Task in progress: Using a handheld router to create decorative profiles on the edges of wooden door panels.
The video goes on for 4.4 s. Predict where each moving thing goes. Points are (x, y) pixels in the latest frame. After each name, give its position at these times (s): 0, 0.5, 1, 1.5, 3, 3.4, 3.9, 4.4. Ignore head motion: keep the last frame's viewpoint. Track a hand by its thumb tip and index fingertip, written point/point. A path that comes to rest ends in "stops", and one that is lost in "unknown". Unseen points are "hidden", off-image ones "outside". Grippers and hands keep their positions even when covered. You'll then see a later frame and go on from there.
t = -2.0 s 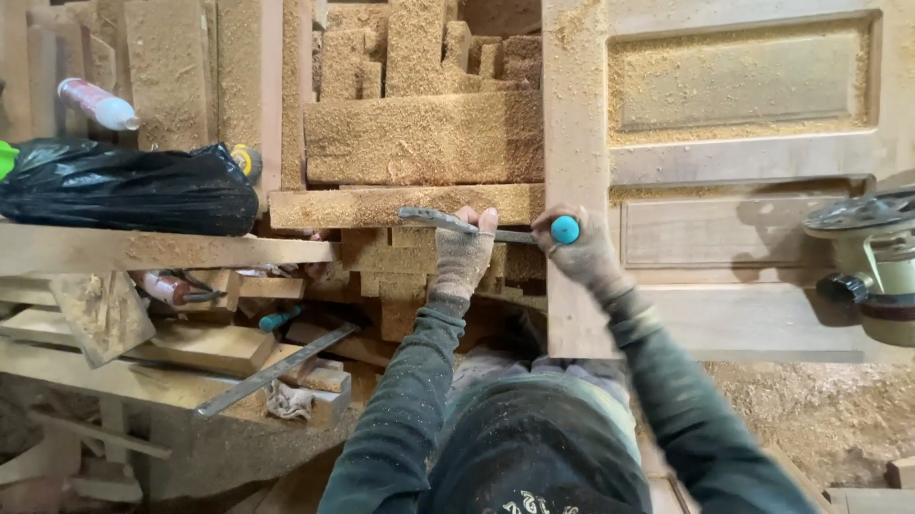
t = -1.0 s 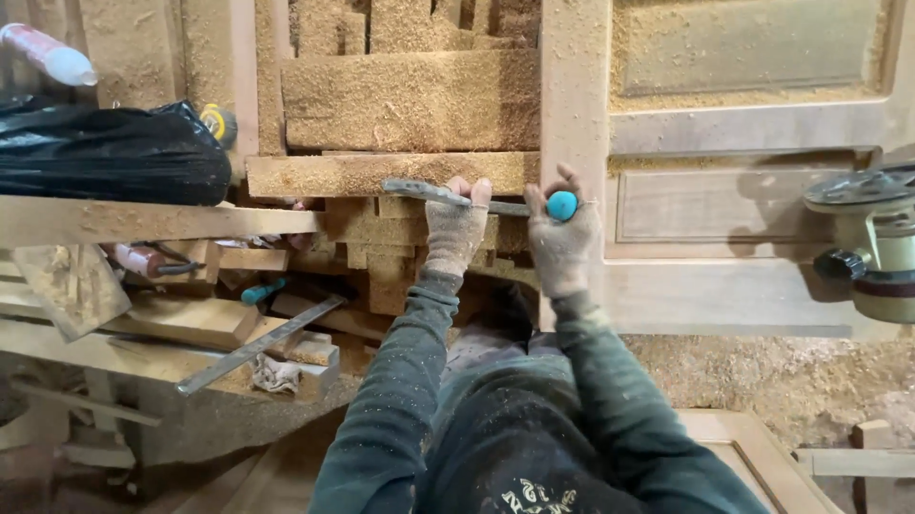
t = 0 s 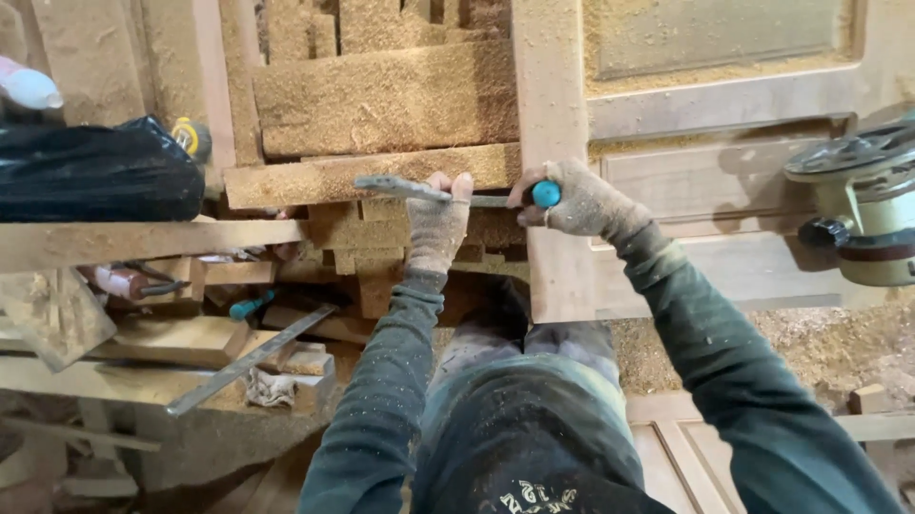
metal bar clamp with teal handle: (478, 200) (480, 201) (483, 204) (489, 224) (518, 228) (541, 205) (510, 192) (573, 170)
left hand: (468, 178)/(462, 197) (470, 178)/(460, 199) (485, 212)/(472, 198) (492, 232)/(483, 218) (508, 253)/(502, 232) (509, 261)/(502, 242) (503, 255)/(489, 257) (528, 231)/(500, 217)
right hand: (517, 220)/(512, 204) (515, 221)/(510, 202) (544, 228)/(543, 206) (538, 224)/(542, 197) (437, 261)/(451, 254) (490, 214)/(491, 192) (475, 211)/(478, 194) (626, 99)/(604, 97)

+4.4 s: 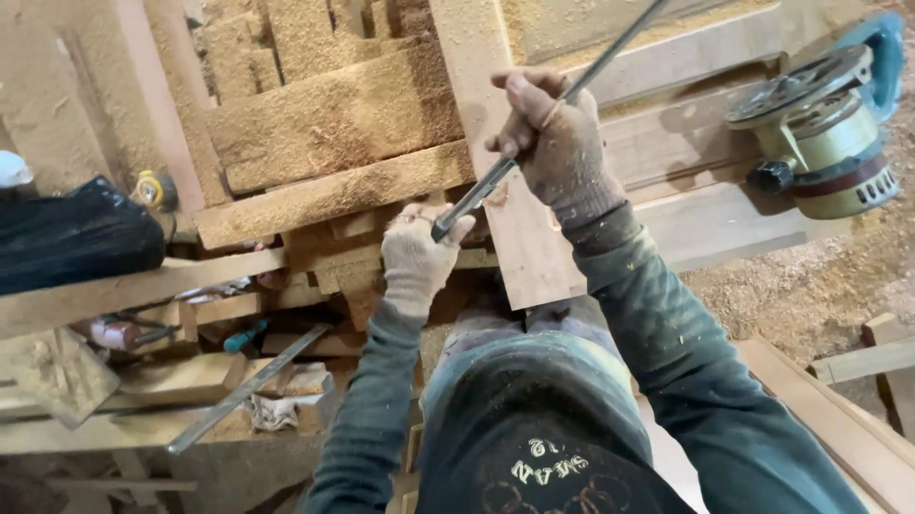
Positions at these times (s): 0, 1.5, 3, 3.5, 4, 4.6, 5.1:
metal bar clamp with teal handle: (518, 154) (474, 237) (317, 181) stops
handheld router with teal handle: (826, 131) (826, 131) (826, 131) (852, 98) (854, 107) (796, 151) (689, 227)
left hand: (473, 222)/(448, 213) (444, 316)/(434, 330) (475, 307)/(462, 302) (760, 172)/(709, 169) (765, 161)/(725, 156) (690, 173)/(686, 183) (602, 224)/(610, 228)
right hand: (513, 82)/(497, 84) (500, 310)/(477, 287) (879, 166)/(868, 167) (829, 120)/(852, 87) (792, 135)/(785, 126) (905, 91)/(882, 87) (833, 221)/(788, 199)

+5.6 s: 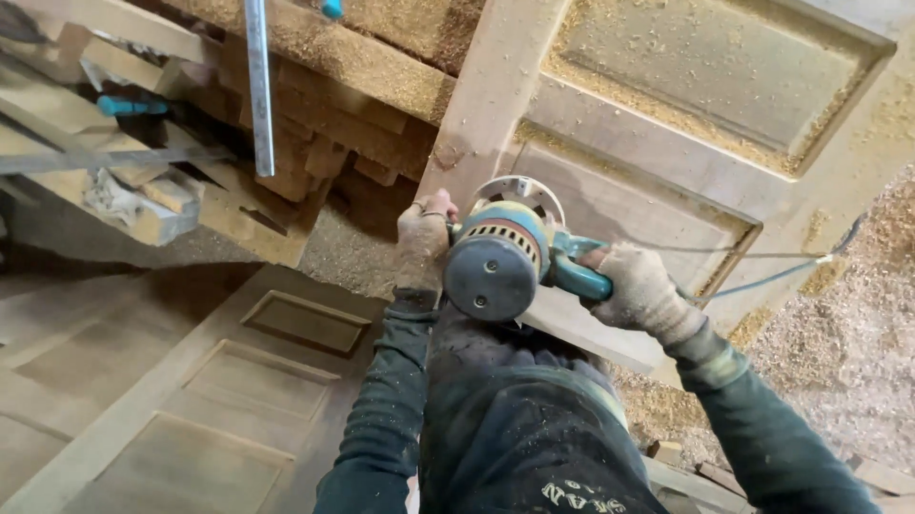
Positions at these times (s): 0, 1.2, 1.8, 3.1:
handheld router with teal handle: (503, 254) (482, 233) (499, 196) (572, 156)
left hand: (445, 194)/(455, 211) (407, 196)/(428, 212) (422, 152)/(444, 173) (494, 91)/(513, 123)
right hand: (583, 306)/(577, 267) (568, 265)/(549, 232) (582, 231)/(569, 197) (643, 211)/(637, 173)

